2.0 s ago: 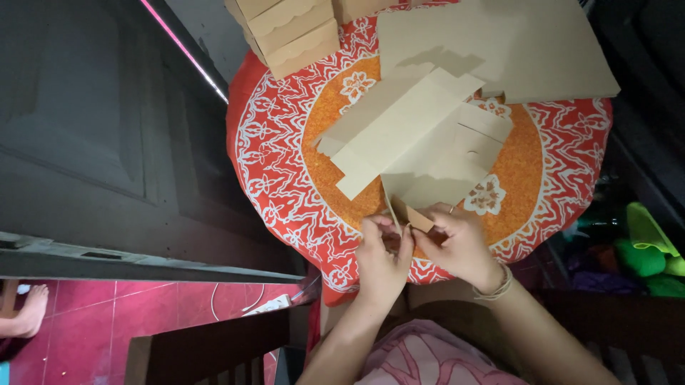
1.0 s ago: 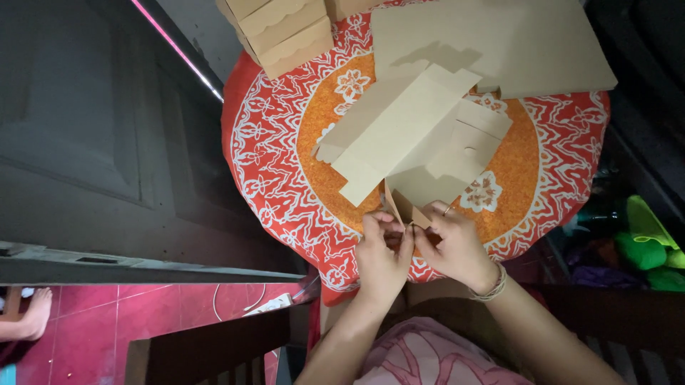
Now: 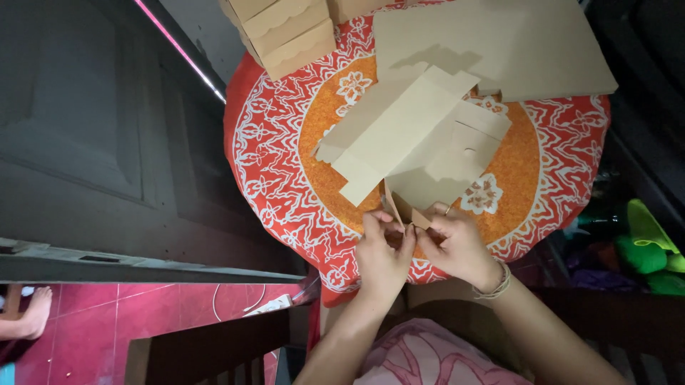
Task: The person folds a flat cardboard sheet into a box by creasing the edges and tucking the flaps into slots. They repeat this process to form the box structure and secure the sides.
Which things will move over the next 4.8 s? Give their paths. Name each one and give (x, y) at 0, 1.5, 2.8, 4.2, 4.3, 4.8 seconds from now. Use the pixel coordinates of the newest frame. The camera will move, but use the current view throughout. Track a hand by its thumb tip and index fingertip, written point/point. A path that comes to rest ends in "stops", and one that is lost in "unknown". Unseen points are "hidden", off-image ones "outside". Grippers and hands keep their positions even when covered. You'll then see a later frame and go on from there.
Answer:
brown cardboard box blank: (414, 141) (404, 142) (404, 138) (426, 156) stops
left hand: (412, 230)/(389, 223) (410, 230)/(388, 223) (403, 229)/(396, 224) (403, 232)/(366, 187) (396, 224)/(363, 180) (388, 215)/(361, 173)
right hand: (413, 227)/(425, 241) (418, 223)/(413, 210) (416, 223)/(413, 209) (418, 242)/(408, 225) (456, 216)/(481, 206) (472, 178)/(493, 199)

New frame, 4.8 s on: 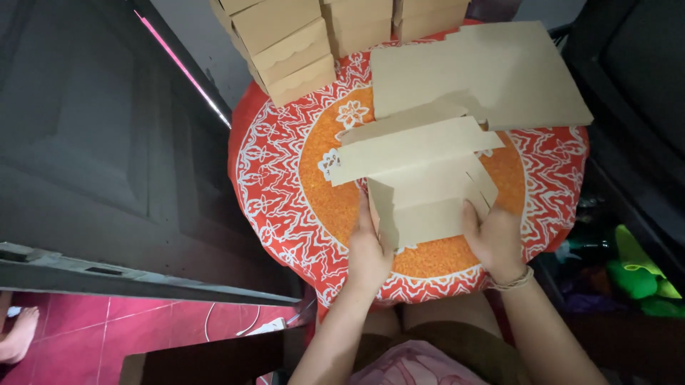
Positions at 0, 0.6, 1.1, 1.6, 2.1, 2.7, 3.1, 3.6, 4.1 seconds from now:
brown cardboard box blank: (417, 176) (413, 179) (413, 162) (427, 195) (404, 194) (420, 164) (411, 187) (414, 193) (410, 193)
left hand: (383, 235)/(358, 194) (371, 228)/(357, 187) (351, 171)/(354, 144) (363, 184)/(378, 178) (372, 198)/(367, 179) (365, 169)/(314, 125) (398, 243)/(404, 240) (385, 254)/(390, 257) (396, 260)/(395, 256)
right hand: (463, 201)/(484, 221) (464, 209)/(480, 220) (459, 210)/(466, 217) (466, 206)/(474, 175) (473, 158)/(495, 130) (468, 157)/(467, 180) (450, 222)/(450, 206) (439, 244)/(460, 214) (428, 227)/(430, 224)

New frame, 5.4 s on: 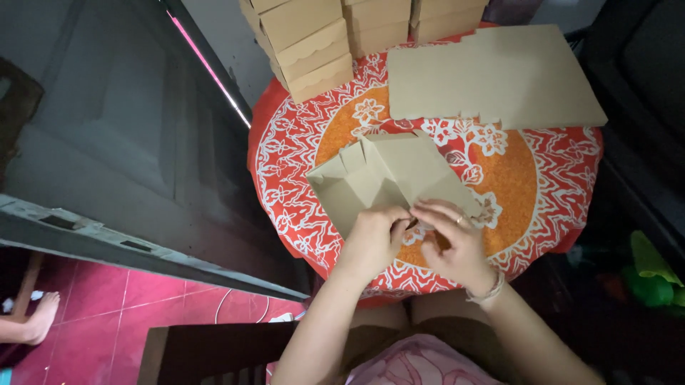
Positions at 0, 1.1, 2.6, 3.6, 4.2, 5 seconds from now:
left hand: (408, 223)/(412, 223) (403, 217)/(401, 222) (401, 212)/(398, 214) (405, 225)/(404, 217) (407, 227)/(411, 213) (415, 239)/(418, 218)
right hand: (427, 229)/(411, 210) (414, 237)/(412, 240) (412, 232)/(411, 240) (414, 220)/(409, 227) (416, 222)/(417, 229) (419, 219)/(419, 225)

